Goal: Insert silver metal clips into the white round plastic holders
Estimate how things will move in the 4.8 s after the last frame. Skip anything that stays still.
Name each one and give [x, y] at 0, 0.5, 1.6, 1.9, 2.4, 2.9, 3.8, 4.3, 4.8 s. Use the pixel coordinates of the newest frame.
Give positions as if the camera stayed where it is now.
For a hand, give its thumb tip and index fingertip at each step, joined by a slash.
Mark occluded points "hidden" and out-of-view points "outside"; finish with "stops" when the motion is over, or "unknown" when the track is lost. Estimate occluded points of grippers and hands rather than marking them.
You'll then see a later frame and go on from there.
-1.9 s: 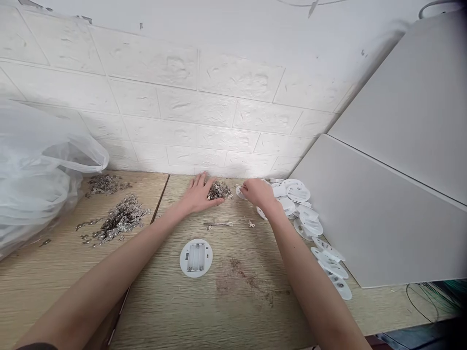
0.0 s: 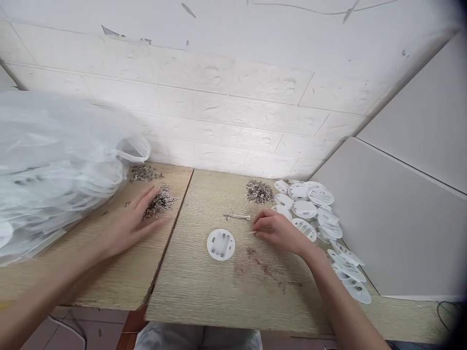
pile of shiny silver clips: [159, 201] [158, 201] [158, 200] [153, 200] [157, 201] [152, 202] [136, 203] [155, 200] [155, 200]
left hand: [162, 219]/[161, 188] [161, 214]/[153, 188] [166, 211]/[161, 183] [150, 212]/[147, 182] [141, 210]/[144, 195] [148, 216]/[151, 192] [140, 207]/[138, 186] unknown
right hand: [257, 233]/[254, 235] [193, 207]/[190, 205] [170, 205]/[171, 206] [148, 219]/[152, 183] [171, 186]/[161, 180] [147, 219]/[149, 184] [134, 196]/[143, 198] [170, 167]/[176, 177] [206, 176]/[208, 179]

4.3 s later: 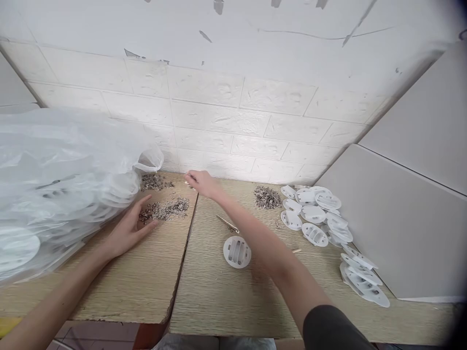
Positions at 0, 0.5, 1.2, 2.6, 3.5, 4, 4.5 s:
pile of shiny silver clips: [165, 209] [165, 209] [165, 209] [166, 209] [157, 214] [159, 209] [159, 209]
right hand: [183, 176]/[188, 185] [216, 184]/[217, 186] [242, 164]/[226, 172] [165, 221]/[169, 187] [152, 205]/[156, 205] [156, 188]/[162, 193] [222, 182]/[225, 186]

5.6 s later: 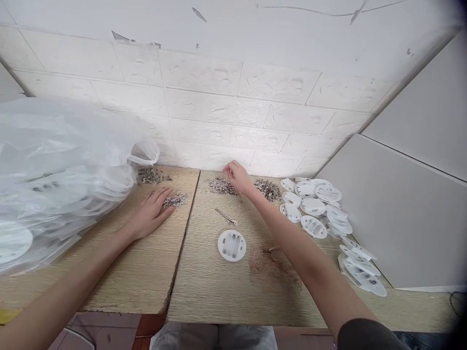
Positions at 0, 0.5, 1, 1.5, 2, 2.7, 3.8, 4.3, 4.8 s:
pile of shiny silver clips: [175, 200] [177, 200] [176, 199] [171, 200] [179, 200] [219, 187] stops
left hand: [174, 207]/[173, 189] [174, 208]/[176, 194] [174, 207]/[175, 192] [169, 207]/[150, 191] [181, 207]/[173, 186] [215, 193]/[206, 181] [184, 215]/[169, 197] [201, 205]/[198, 189] [146, 216]/[147, 219]
right hand: [230, 171]/[222, 171] [230, 185]/[224, 188] [226, 189]/[220, 191] [230, 191]/[225, 194] [237, 192]/[231, 192] [238, 194]/[232, 195] [248, 201]/[241, 204] [243, 205]/[237, 208] [242, 206]/[237, 210]

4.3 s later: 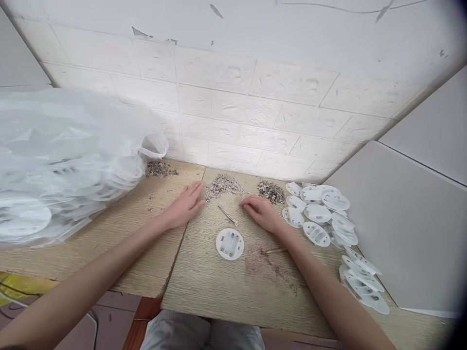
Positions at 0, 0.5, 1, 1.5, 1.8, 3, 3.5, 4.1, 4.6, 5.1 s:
left hand: [204, 200]/[202, 184] [151, 206]/[152, 209] [153, 211]/[156, 211] [183, 195]/[185, 187] [170, 202]/[157, 188] unknown

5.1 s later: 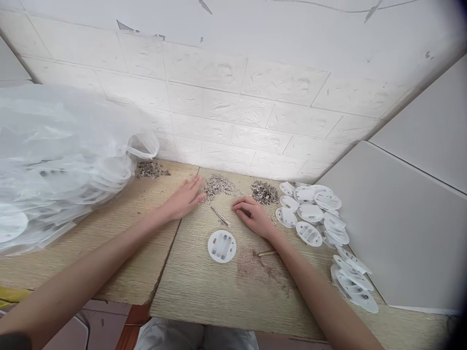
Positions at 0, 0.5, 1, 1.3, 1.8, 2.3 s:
left hand: [203, 194]/[202, 179] [135, 198]/[143, 199] [171, 199]/[176, 193] [174, 199]/[180, 193] [190, 203]/[195, 194] [205, 197]/[208, 189]
right hand: [238, 209]/[232, 212] [238, 210]/[232, 212] [237, 209]/[231, 212] [237, 209]/[231, 212] [238, 210]/[231, 212] [238, 200]/[232, 191]

